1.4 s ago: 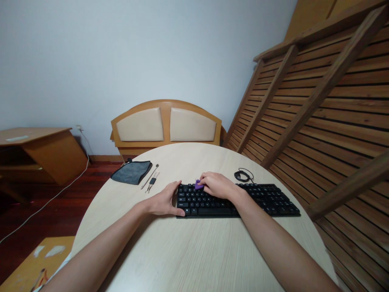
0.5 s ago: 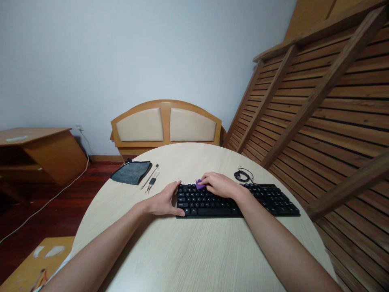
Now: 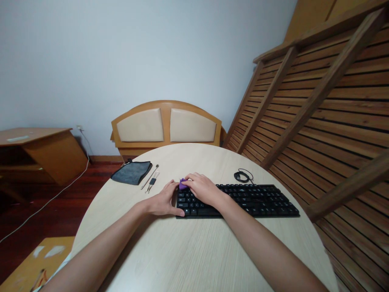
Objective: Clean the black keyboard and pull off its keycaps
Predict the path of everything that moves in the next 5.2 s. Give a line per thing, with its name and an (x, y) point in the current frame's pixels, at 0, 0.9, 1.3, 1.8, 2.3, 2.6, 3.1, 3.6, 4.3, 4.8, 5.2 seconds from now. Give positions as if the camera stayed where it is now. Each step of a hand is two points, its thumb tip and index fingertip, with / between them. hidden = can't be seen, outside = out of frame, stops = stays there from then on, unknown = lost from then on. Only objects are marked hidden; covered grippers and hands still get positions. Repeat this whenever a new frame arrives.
purple cleaning cloth: (183, 185) (197, 186) (203, 187) (207, 186) (210, 186) (208, 187) (208, 188) (201, 188) (196, 185) (188, 186) (193, 186)
right hand: (190, 186)/(181, 184) (204, 188)/(194, 185) (209, 189)/(201, 187) (213, 186)/(205, 184) (215, 188)/(208, 187) (214, 189)/(206, 188) (213, 189)/(206, 189) (207, 189)/(199, 188) (203, 186)/(196, 185) (195, 188)/(187, 187) (199, 188)/(192, 188)

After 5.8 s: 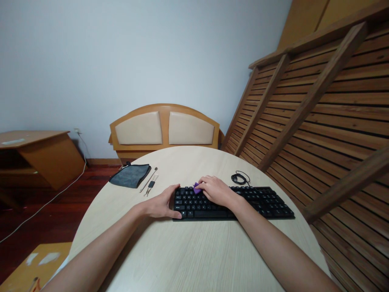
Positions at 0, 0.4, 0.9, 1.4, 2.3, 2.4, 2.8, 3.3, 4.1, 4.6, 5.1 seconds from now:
black keyboard: (230, 204) (226, 203) (226, 203) stops
purple cleaning cloth: (197, 189) (195, 189) (198, 190) (201, 186) (203, 188) (203, 187) (204, 188) (203, 187) (208, 185) stops
left hand: (181, 219)/(181, 185) (175, 218)/(177, 184) (190, 221)/(189, 187) (187, 218)/(190, 185) stops
right hand: (203, 190)/(195, 190) (202, 191)/(193, 189) (204, 191)/(195, 190) (206, 189)/(198, 187) (210, 190)/(201, 187) (210, 190)/(200, 186) (206, 191)/(201, 188) (204, 190)/(199, 187) (210, 187)/(205, 187) stops

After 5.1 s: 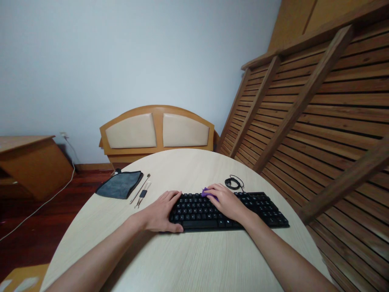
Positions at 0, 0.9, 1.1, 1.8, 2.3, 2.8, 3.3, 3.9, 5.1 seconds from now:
purple cleaning cloth: (205, 193) (208, 193) (210, 194) (213, 194) (218, 192) (217, 194) (225, 189) (224, 194) (231, 192)
right hand: (208, 197)/(202, 196) (213, 195)/(206, 195) (213, 196)/(207, 197) (218, 195)/(211, 196) (222, 194)/(213, 194) (224, 195)/(215, 197) (231, 191)/(222, 190) (231, 195)/(222, 198) (239, 194)/(229, 196)

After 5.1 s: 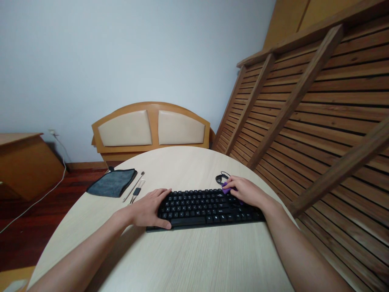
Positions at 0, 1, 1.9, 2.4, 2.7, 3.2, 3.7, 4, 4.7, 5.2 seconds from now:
purple cleaning cloth: (226, 188) (231, 189) (231, 188) (230, 187) (232, 187) (240, 186) (241, 186) (247, 181) (234, 184) (247, 183)
left hand: (169, 230)/(174, 190) (169, 229)/(174, 190) (167, 226)/(171, 188) (167, 227)/(170, 189) (167, 226)/(170, 189) (170, 225)/(172, 188) (170, 226)/(173, 188) (170, 225)/(172, 188) (164, 224)/(168, 186) (164, 223)/(167, 186)
right hand: (233, 190)/(224, 192) (237, 190)/(229, 191) (237, 188)/(229, 189) (238, 188)/(229, 189) (239, 188)/(229, 188) (247, 186)/(237, 187) (246, 186)/(237, 188) (252, 184)/(243, 183) (240, 186)/(232, 186) (252, 184)/(244, 185)

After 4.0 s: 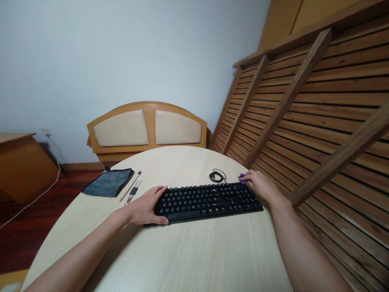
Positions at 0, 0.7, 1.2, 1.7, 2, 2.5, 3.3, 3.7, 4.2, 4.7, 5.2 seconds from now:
purple cleaning cloth: (243, 178) (230, 182) (242, 181) (236, 182) (215, 184) (224, 183) (208, 186) (211, 181) (189, 201) (182, 202) (167, 193)
left hand: (167, 223)/(169, 187) (161, 222)/(165, 185) (161, 221)/(164, 185) (162, 221)/(166, 184) (163, 221)/(166, 184) (164, 221)/(167, 185) (170, 222)/(171, 186) (174, 218)/(173, 185) (185, 196)/(184, 191) (183, 193)/(185, 190) (158, 196)/(167, 193)
right hand: (247, 181)/(239, 181) (236, 183)/(227, 184) (247, 181)/(240, 182) (240, 182)/(232, 184) (222, 184)/(212, 184) (230, 183)/(221, 185) (215, 187)/(205, 187) (216, 184)/(206, 183) (185, 192)/(186, 192) (183, 194)/(184, 194) (189, 229)/(181, 195)

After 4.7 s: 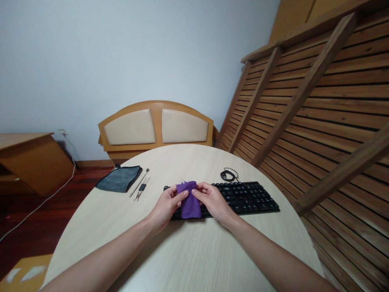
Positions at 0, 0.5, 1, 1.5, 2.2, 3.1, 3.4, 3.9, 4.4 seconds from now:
black keyboard: (219, 200) (219, 200) (219, 192) stops
purple cleaning cloth: (190, 200) (174, 190) (170, 183) (172, 190) (170, 186) (167, 206) (176, 203) (171, 192) (176, 191)
left hand: (190, 191)/(192, 188) (166, 192)/(174, 190) (164, 187)/(170, 185) (164, 194)/(173, 192) (163, 190)/(173, 185) (163, 203)/(172, 205) (172, 206)/(181, 208) (166, 190)/(176, 185) (172, 191)/(179, 188)
right hand: (190, 192)/(191, 191) (196, 226)/(188, 192) (196, 211)/(191, 186) unknown

